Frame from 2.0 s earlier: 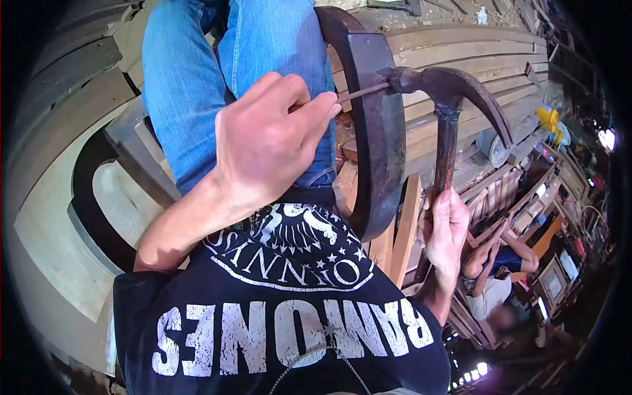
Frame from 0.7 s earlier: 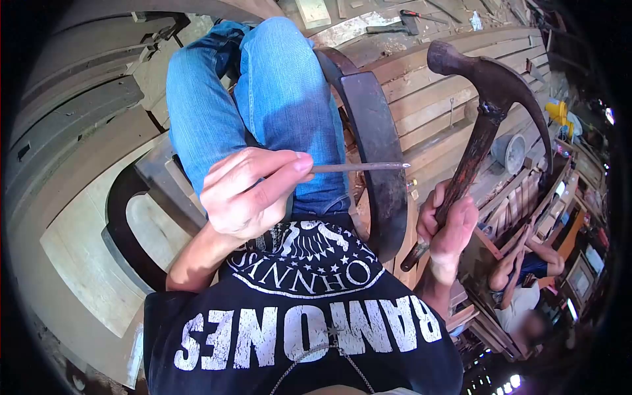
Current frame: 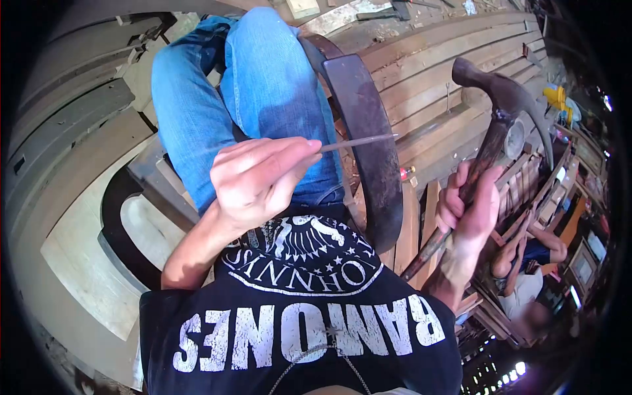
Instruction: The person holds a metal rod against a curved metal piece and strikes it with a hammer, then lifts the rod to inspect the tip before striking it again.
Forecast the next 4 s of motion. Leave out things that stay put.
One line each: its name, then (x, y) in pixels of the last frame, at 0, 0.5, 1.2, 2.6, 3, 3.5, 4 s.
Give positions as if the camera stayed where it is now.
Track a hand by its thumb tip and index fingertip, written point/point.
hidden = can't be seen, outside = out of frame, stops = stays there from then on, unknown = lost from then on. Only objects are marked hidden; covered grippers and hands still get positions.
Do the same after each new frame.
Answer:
claw hammer: (495, 136) (440, 164) (428, 167) (424, 173) (416, 175) (425, 171) (424, 171)
thin metal rod: (338, 146) (333, 145) (331, 147) (334, 148) (325, 151) (331, 154) (334, 153)
left hand: (302, 153)/(306, 141) (311, 162)/(316, 147) (311, 160)/(318, 148) (317, 163)/(319, 149) (308, 165)/(308, 151) (315, 169)/(315, 154) (319, 168)/(318, 155)
right hand: (501, 167)/(458, 182) (444, 195)/(432, 210) (431, 199)/(426, 214) (425, 198)/(424, 206) (421, 200)/(416, 211) (429, 197)/(425, 218) (426, 198)/(421, 213)

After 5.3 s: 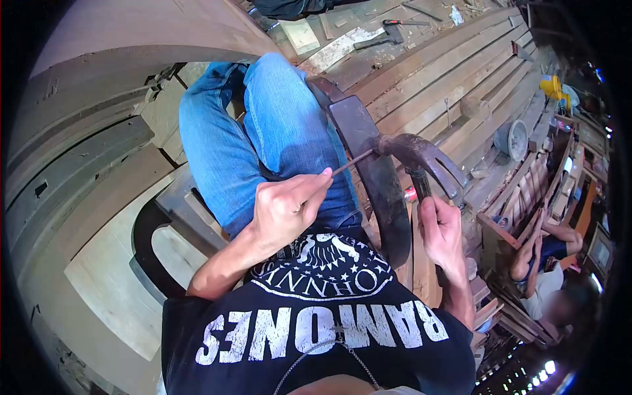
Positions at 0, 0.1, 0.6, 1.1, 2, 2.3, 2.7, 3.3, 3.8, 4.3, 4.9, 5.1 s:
claw hammer: (419, 178) (416, 177) (416, 176) (416, 177) (412, 175) (412, 171) (413, 171) (411, 170) (411, 168) (411, 165) stops
right hand: (421, 200)/(421, 216) (420, 201)/(421, 217) (423, 197)/(424, 217) (422, 197)/(424, 217) (418, 197)/(419, 214) (420, 192)/(424, 216) (420, 192)/(422, 214) (417, 192)/(416, 206) (418, 191)/(418, 208) (418, 188)/(420, 207) stops

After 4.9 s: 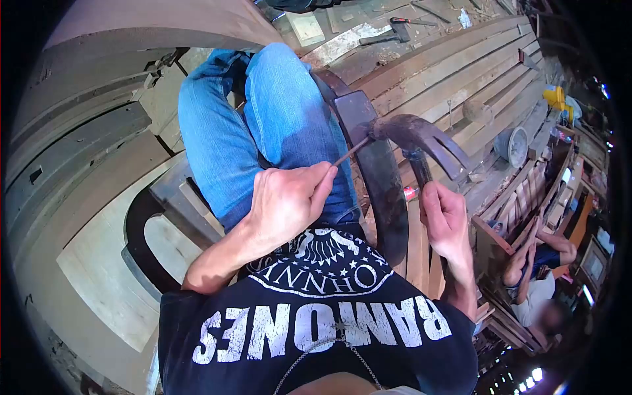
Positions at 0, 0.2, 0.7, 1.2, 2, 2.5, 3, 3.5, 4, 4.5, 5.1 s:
claw hammer: (418, 162) (421, 160) (419, 162) (418, 161) (418, 162) (427, 161) (471, 141) (472, 148) (477, 156) (474, 156) (470, 156)
thin metal rod: (342, 159) (342, 159) (341, 160) (341, 160) (341, 160) (340, 161) (323, 166) (321, 187) (321, 201) (325, 206) (332, 208)
right hand: (424, 186)/(424, 206) (425, 184)/(424, 206) (425, 185)/(425, 205) (425, 184)/(426, 204) (424, 186)/(426, 204) (433, 185)/(433, 209) (468, 175)/(440, 190) (476, 201)/(423, 198) (477, 212)/(424, 205) (481, 218)/(429, 201) (478, 207)/(424, 200)

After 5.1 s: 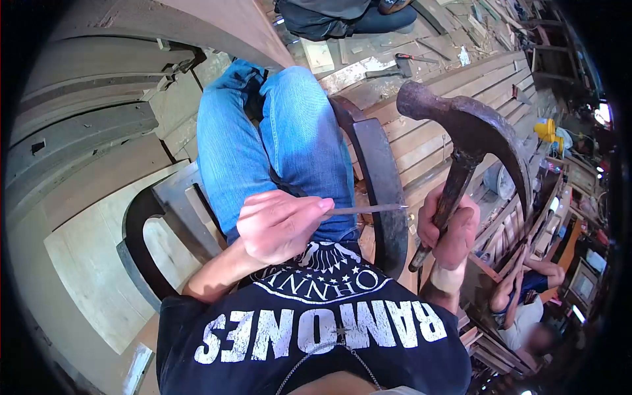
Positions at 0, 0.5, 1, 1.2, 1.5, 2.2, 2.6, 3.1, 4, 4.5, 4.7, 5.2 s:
claw hammer: (462, 170) (461, 167) (459, 167) (459, 167) (457, 166) (454, 168) (442, 188) (423, 199) (417, 198) stops
thin metal rod: (347, 211) (350, 212) (348, 212) (348, 211) (352, 211) (352, 201) (342, 184) stops
left hand: (324, 213)/(327, 200) (316, 211)/(323, 203) (312, 209)/(319, 201) (322, 211)/(325, 201) (322, 209)/(330, 202) (323, 205)/(331, 194) (326, 192)/(333, 181) (329, 194)/(331, 186) (333, 197)/(331, 189) stops
right hand: (469, 207)/(424, 209) (468, 207)/(424, 209) (470, 208)/(427, 207) (467, 207)/(425, 209) (465, 209)/(424, 209) (465, 210)/(428, 206) (444, 210)/(429, 228) (429, 220)/(417, 220) (416, 218)/(414, 221) (417, 221)/(414, 219) stops

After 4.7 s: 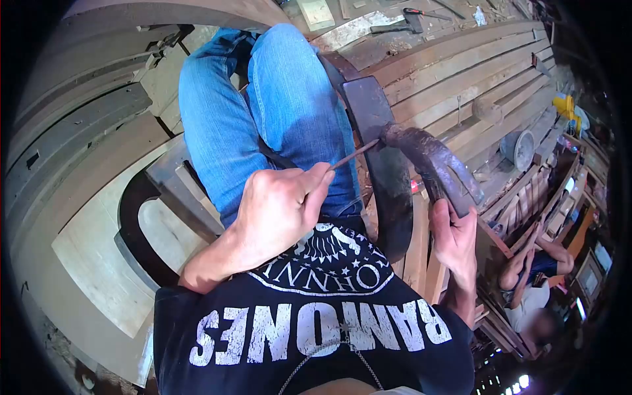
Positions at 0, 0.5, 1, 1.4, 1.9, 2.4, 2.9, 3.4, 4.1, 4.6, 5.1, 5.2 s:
left hand: (327, 180)/(326, 167) (326, 175)/(323, 171) (326, 179)/(324, 175) (328, 177)/(324, 174) (332, 179)/(325, 180) (329, 180)/(322, 181) stops
right hand: (429, 206)/(427, 202) (429, 203)/(425, 197) (428, 204)/(424, 193) (427, 202)/(425, 195) (427, 203)/(425, 192) (428, 199)/(427, 196) (427, 200)/(427, 199) (432, 197)/(434, 215) (430, 202)/(432, 203) stops

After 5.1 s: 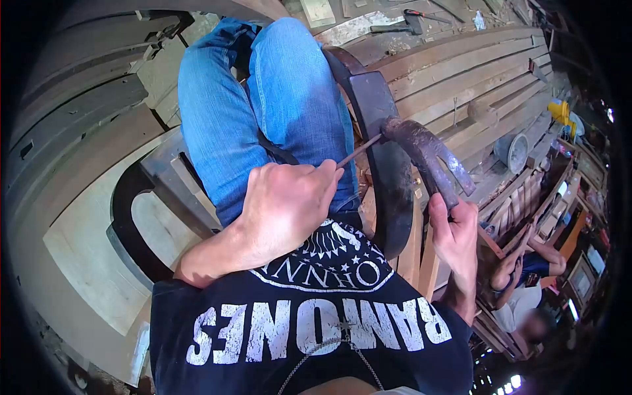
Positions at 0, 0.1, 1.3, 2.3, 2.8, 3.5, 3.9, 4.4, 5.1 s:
left hand: (337, 177)/(324, 178) (336, 178)/(326, 179) (335, 180)/(330, 173) (336, 181)/(329, 174) (335, 181)/(328, 173) (334, 181)/(327, 174) (333, 178)/(329, 168) stops
right hand: (431, 198)/(430, 197) (430, 199)/(429, 199) (432, 199)/(431, 205) stops

